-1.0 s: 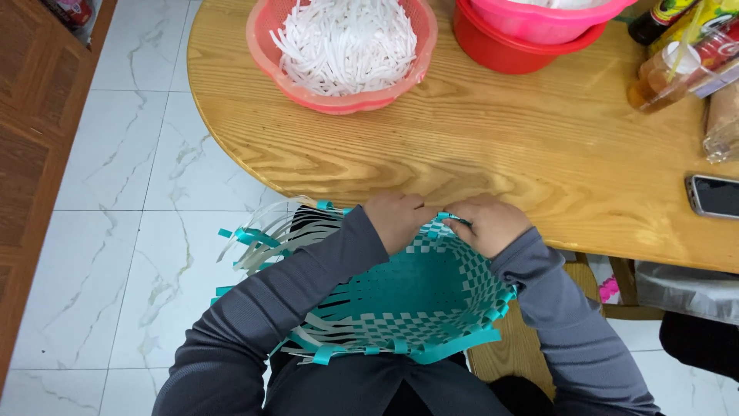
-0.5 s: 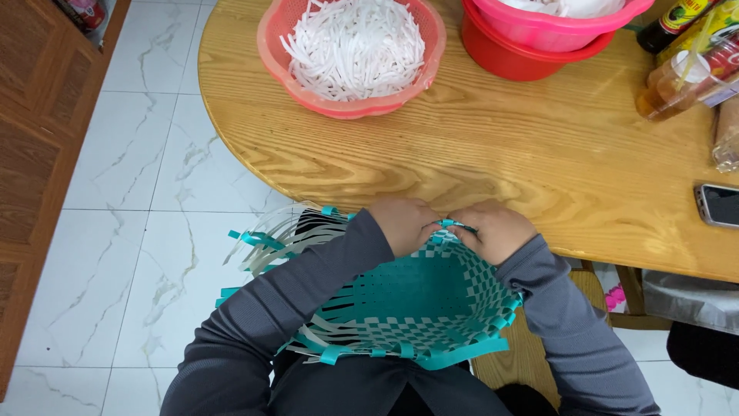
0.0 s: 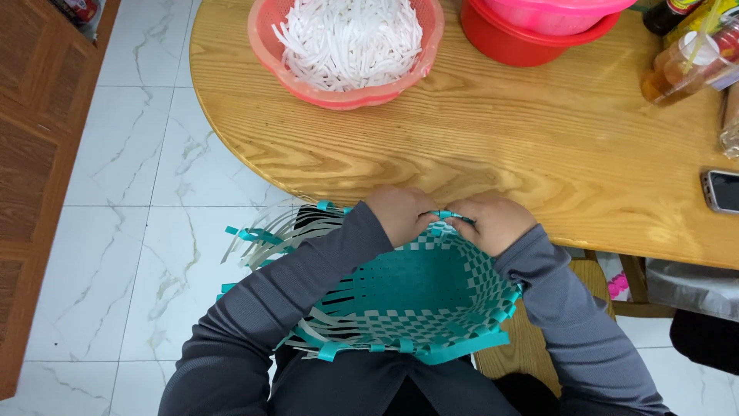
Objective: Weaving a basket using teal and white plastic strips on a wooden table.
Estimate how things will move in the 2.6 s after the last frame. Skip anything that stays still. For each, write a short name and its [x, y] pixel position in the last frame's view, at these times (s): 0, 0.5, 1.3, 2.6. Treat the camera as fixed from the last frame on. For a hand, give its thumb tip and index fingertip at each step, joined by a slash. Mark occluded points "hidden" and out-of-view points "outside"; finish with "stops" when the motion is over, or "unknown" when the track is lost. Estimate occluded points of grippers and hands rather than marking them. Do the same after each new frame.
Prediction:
left hand: [439, 218]/[436, 211] [433, 211]/[435, 199] [443, 241]/[455, 203] [504, 358]/[521, 295]
right hand: [449, 218]/[445, 207] [494, 238]/[503, 189] [547, 315]/[548, 291] [527, 333]/[528, 266]

